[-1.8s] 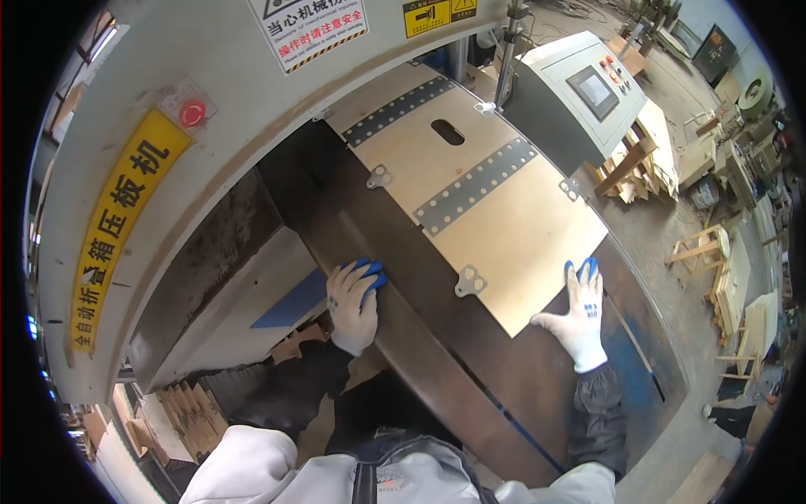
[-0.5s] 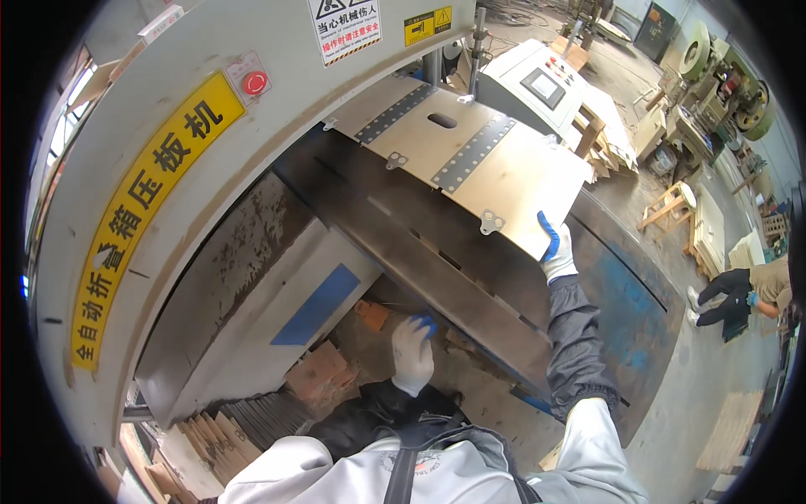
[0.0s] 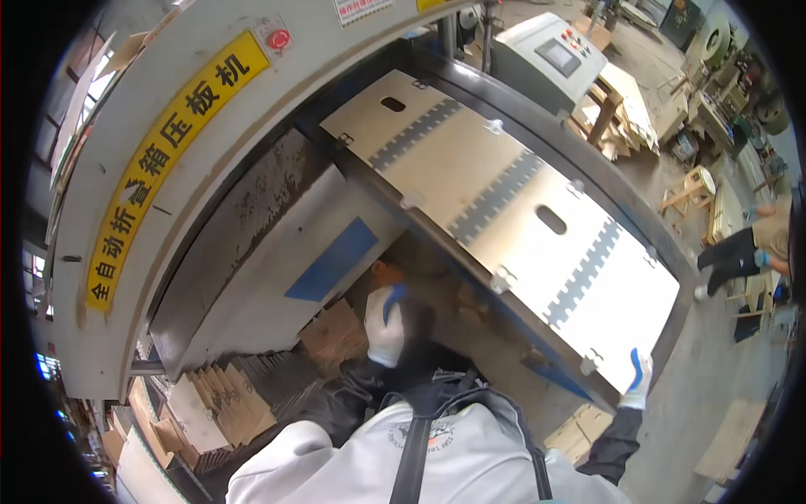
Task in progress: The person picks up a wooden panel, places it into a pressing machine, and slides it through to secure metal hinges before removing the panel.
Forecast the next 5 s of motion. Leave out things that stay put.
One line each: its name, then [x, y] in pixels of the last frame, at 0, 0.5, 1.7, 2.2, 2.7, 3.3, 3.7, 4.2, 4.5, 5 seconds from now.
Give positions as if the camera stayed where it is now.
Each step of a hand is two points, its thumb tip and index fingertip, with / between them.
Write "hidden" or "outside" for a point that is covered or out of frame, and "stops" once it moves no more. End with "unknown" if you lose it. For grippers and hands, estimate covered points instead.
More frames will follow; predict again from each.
long hinged plywood panel assembly: [501, 202] [525, 265] [625, 398] [610, 400] stops
plywood panel with metal brackets: hidden hidden hidden hidden [202, 434] [202, 434] [202, 434] [198, 430] [196, 426] [272, 423]
left hand: [396, 305]/[400, 292] [468, 282]/[474, 299] [691, 429]/[687, 416] [516, 460]/[513, 451] [516, 478]/[515, 469] [394, 447]/[393, 439] [331, 428]/[333, 420] [221, 434]/[228, 450] [225, 442]/[228, 447] [266, 457]/[265, 443]
right hand: [633, 350]/[631, 342] [603, 456]/[624, 439] [559, 481]/[562, 480] [544, 489]/[545, 484] unknown

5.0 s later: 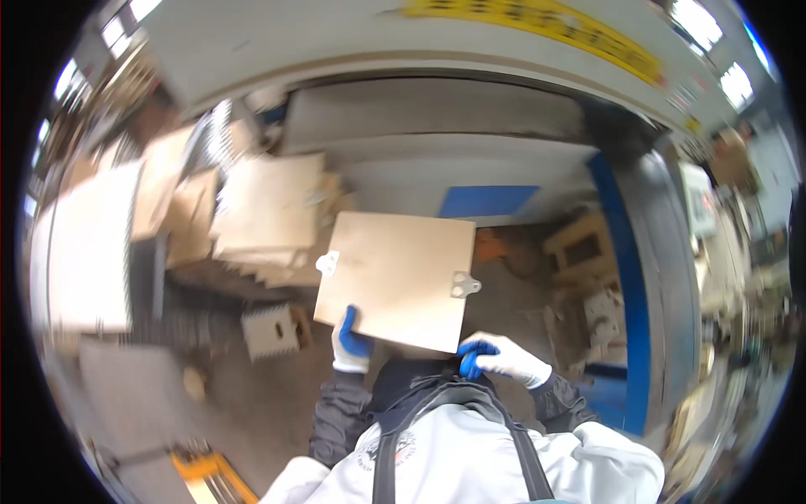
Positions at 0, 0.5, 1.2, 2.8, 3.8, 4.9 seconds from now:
plywood panel with metal brackets: [397, 278] [575, 236] [624, 193] [628, 129] [627, 130] [620, 137]
left hand: [348, 307]/[354, 291] [555, 246]/[561, 237] [573, 266]/[573, 261] [615, 143]/[612, 128] [620, 143]/[617, 130] [620, 157]/[617, 140]
right hand: [466, 361]/[456, 353] [560, 389]/[549, 377] [622, 325]/[615, 324] [642, 150]/[652, 150] [634, 147]/[649, 146] [633, 148]/[644, 145]

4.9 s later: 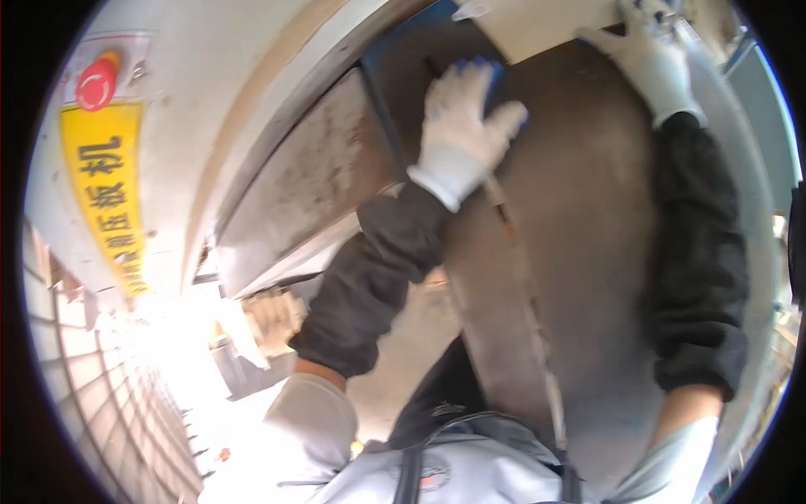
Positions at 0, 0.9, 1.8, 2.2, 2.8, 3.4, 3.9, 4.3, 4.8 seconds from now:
plywood panel with metal brackets: [542, 21] [537, 4] [540, 3] [539, 0] [536, 9] [556, 36] [581, 29] [619, 159] [628, 283]
left hand: [508, 115]/[480, 73] [468, 201]/[469, 167] [466, 201]/[467, 170] [458, 201]/[466, 170] [456, 200]/[463, 170] [474, 190]/[475, 165] [480, 191]/[487, 166] [451, 281]/[463, 269] [541, 283]/[558, 246]
right hand: [574, 37]/[613, 6] [568, 33]/[613, 1] [568, 33]/outside [564, 30]/[612, 0] [564, 29]/outside [570, 28]/[617, 14] [604, 8]/[613, 3] [671, 248]/[674, 235] [632, 391]/[677, 376]

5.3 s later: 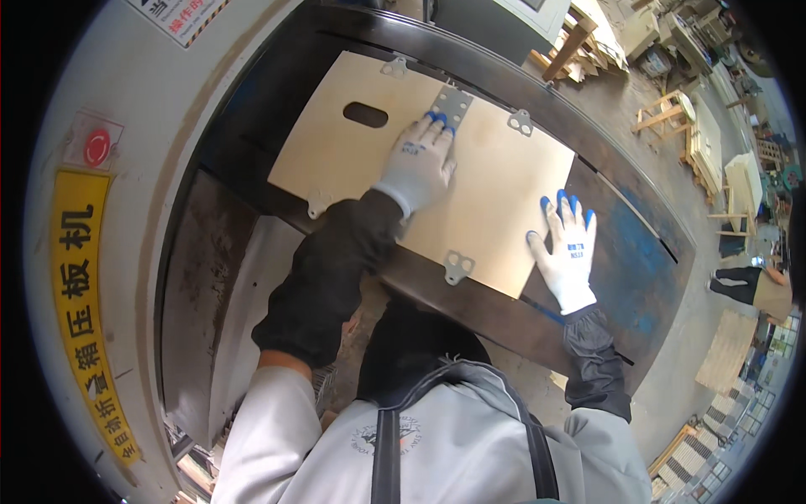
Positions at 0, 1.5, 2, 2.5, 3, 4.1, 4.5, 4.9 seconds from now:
plywood panel with metal brackets: [460, 183] [464, 188] [433, 157] [363, 94] [376, 77] [364, 84] stops
left hand: [447, 158]/[444, 129] [432, 240]/[429, 203] [387, 242]/[362, 212] [318, 143]/[289, 131] [309, 138]/[288, 122] [310, 125]/[286, 114] [328, 172]/[305, 155] [343, 212]/[324, 190]
right hand: [532, 236]/[547, 200] [540, 231]/[556, 202] [500, 216]/[519, 171] [440, 129]/[466, 85] [439, 107]/[461, 70] [421, 130]/[447, 73] [418, 127]/[447, 69] unknown

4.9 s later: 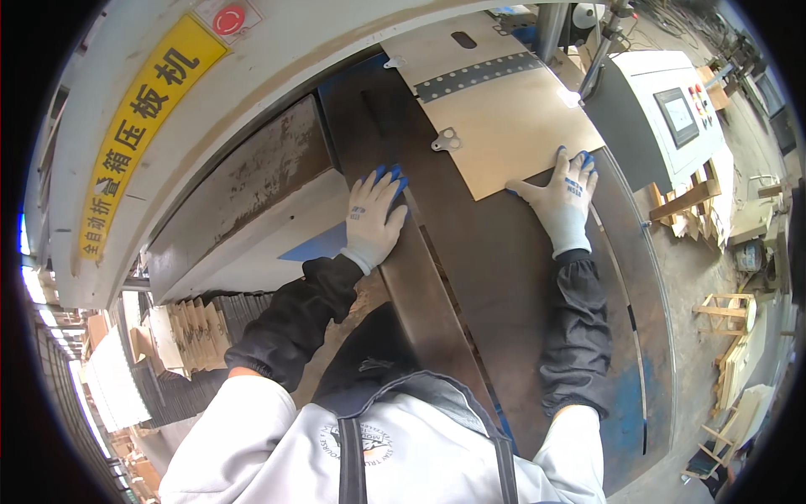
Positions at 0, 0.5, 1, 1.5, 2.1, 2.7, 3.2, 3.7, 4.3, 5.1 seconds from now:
plywood panel with metal brackets: [497, 111] [494, 107] hidden hidden [494, 109] [504, 111] [506, 113] [494, 122] [528, 276] [552, 281]

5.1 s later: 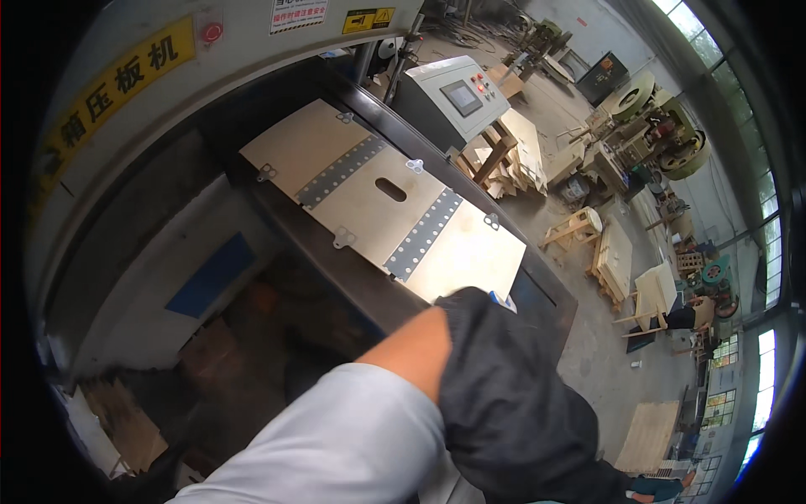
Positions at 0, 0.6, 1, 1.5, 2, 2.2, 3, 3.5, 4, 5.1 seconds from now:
plywood panel with metal brackets: [397, 212] [378, 216] [377, 207] [379, 209] [375, 204] [357, 178] [351, 149] [352, 146] [352, 146] hidden
right hand: [489, 291]/[485, 282] [485, 322]/[504, 303] [470, 328]/[486, 303] [482, 330]/[501, 308] [480, 326]/[496, 302] [452, 306]/[477, 271] [424, 256]/[448, 206] [429, 258]/[449, 205] [431, 258]/[451, 205] unknown

